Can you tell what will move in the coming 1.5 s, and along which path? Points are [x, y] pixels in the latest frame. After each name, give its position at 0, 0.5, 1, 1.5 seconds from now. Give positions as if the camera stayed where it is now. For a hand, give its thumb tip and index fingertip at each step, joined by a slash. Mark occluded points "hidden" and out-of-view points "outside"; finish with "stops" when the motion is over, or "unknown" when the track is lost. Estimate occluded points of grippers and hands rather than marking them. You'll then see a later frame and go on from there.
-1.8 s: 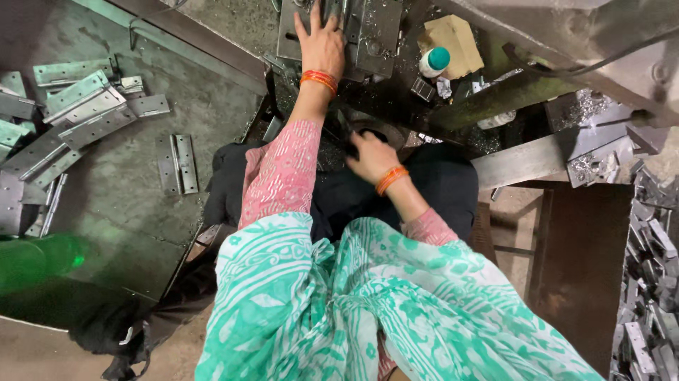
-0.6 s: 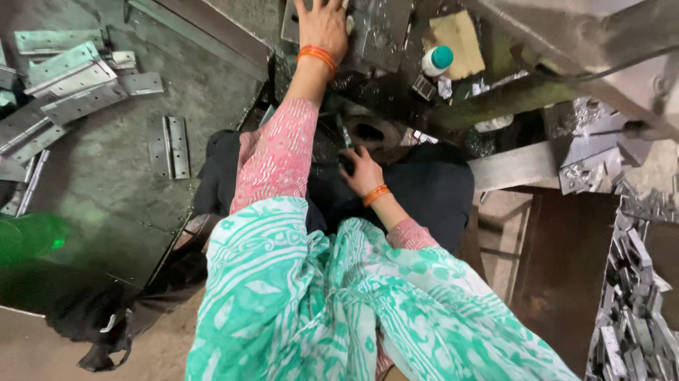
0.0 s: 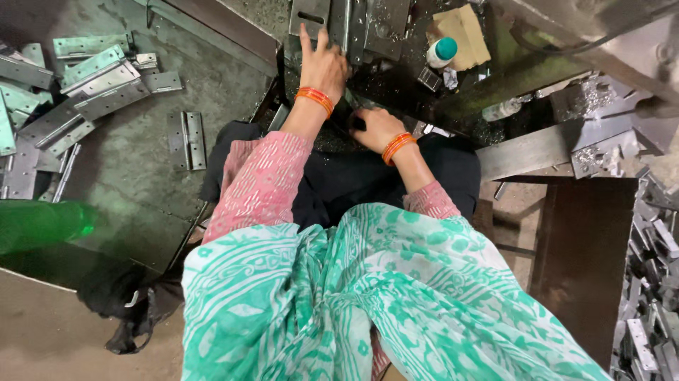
steel hinge: [345, 21] [357, 14] [383, 30] [348, 21]
metal lever with black handle: [355, 120] [359, 114] [377, 132] [377, 132]
left hand: [343, 66]/[335, 58] [348, 35]/[345, 25] [348, 14]/[348, 2] [347, 71]/[339, 39]
right hand: [353, 134]/[354, 120] [353, 128]/[357, 107] [409, 41]/[416, 32] [353, 73]/[352, 53]

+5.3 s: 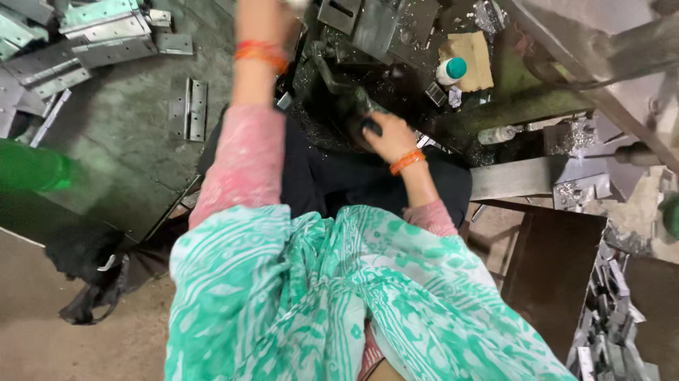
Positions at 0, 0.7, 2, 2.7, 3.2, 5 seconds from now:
steel hinge: [189, 110] [197, 98] [310, 22] [377, 34] [381, 26] [382, 25]
metal lever with black handle: [370, 123] [369, 107] [368, 113] [370, 117] [369, 112] [362, 143]
left hand: [279, 6]/outside [206, 112]/[175, 88] [307, 4]/outside [355, 64]/[349, 46] [367, 60]/[359, 43] [370, 27]/[369, 25]
right hand: [363, 133]/[367, 114] [363, 119]/[368, 105] [360, 122]/[368, 107] [362, 127]/[367, 113] [359, 125]/[365, 106] [354, 156]/[359, 133]

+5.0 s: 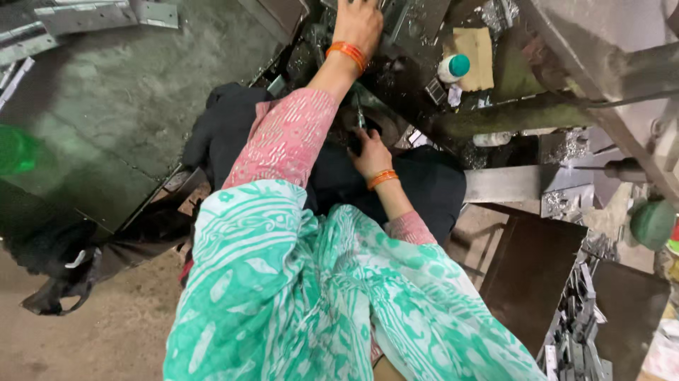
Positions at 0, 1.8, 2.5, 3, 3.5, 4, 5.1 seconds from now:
steel hinge: [390, 15] outside [382, 11] [392, 16] [387, 18] [390, 20] [381, 15]
metal lever with black handle: [359, 138] [359, 135] [372, 107] [390, 131] [390, 131] [390, 131] [376, 114]
left hand: [377, 16]/[376, 12] outside [365, 56]/[359, 44] [368, 18]/[369, 6] unknown
right hand: [349, 151]/[356, 127] [351, 149]/[355, 126] [363, 115]/[369, 100] [403, 73]/[407, 57] [404, 54]/[410, 29] [387, 90]/[390, 64] [368, 120]/[372, 101]

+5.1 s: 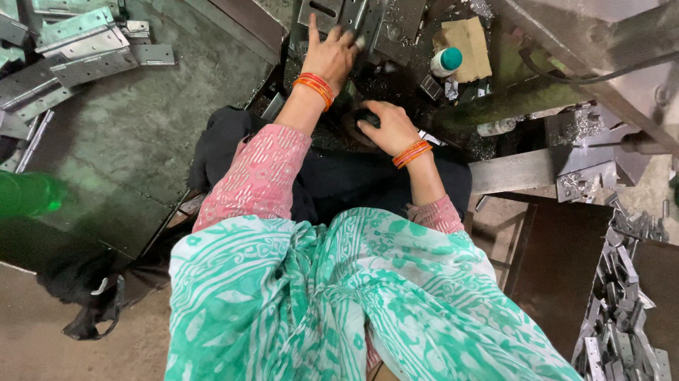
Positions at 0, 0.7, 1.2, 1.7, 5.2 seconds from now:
steel hinge: [363, 21] [369, 22] [367, 17] [367, 18] [373, 9]
metal lever with black handle: [367, 117] [355, 142] [366, 118] [355, 145] [355, 144]
left hand: [337, 69]/[355, 40] [345, 42]/[359, 21] [357, 31]/[354, 18] [361, 27]/[357, 20] [355, 12]/outside
right hand: [360, 125]/[363, 106] [351, 157]/[357, 132] [359, 131]/[366, 112] [350, 157]/[354, 135] [345, 151]/[348, 131]

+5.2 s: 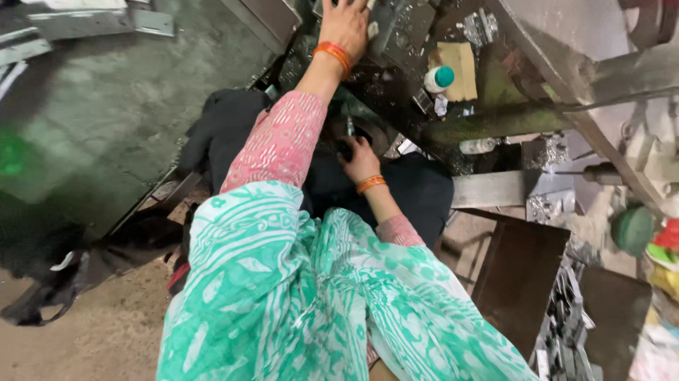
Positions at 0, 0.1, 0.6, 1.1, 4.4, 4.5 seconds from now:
metal lever with black handle: [347, 146] [352, 137] [347, 80] [347, 85] hidden hidden
green plastic bottle: [12, 153] [12, 153] [12, 153] [12, 153] [22, 190] [17, 188]
left hand: [366, 18]/[367, 1] [358, 20]/[360, 1] [189, 76]/[147, 32] outside [67, 183]/outside [63, 182]/outside
right hand: [337, 151]/[342, 132] [343, 144]/[350, 125] [339, 92]/[343, 67] outside outside outside

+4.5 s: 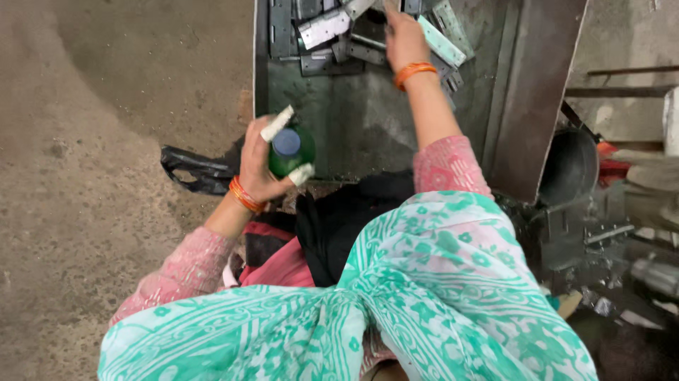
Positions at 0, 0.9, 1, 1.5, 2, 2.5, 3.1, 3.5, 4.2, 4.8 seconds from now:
green plastic bottle: [290, 150] [291, 140] [290, 140] [285, 145] [284, 139] [282, 145] [278, 147] [282, 141] [284, 141] [284, 135]
thin metal rods: hidden [457, 98] [427, 80] [335, 31] [391, 77] [480, 81] [452, 47] [451, 83] [340, 52] [450, 89]
steel hinge: hidden [329, 81] [329, 81] [329, 81] [332, 100] stops
steel hinge: [440, 44] [414, 152] [424, 165] stops
dark steel hinge: [331, 65] [351, 158] stops
dark steel hinge: [281, 29] [281, 29] [281, 29] [281, 29] [298, 64] [300, 73] [300, 73] [300, 73] [302, 73] [313, 79]
left hand: [308, 167]/[285, 114] [310, 163]/[282, 115] [309, 163]/[282, 115] [308, 165]/[280, 113] [306, 160]/[277, 112] [303, 165]/[273, 118] [303, 165]/[271, 114] [303, 159]/[274, 116] [305, 159]/[275, 110] [306, 155]/[276, 110]
right hand: [379, 17]/outside [469, 144]/[470, 120] [453, 127]/[455, 94] [363, 66]/[340, 24] [424, 123]/[416, 95] [474, 113]/[480, 91] [454, 69]/[457, 43] [461, 144]/[467, 118] [377, 87]/[364, 59] [467, 150]/[469, 126]

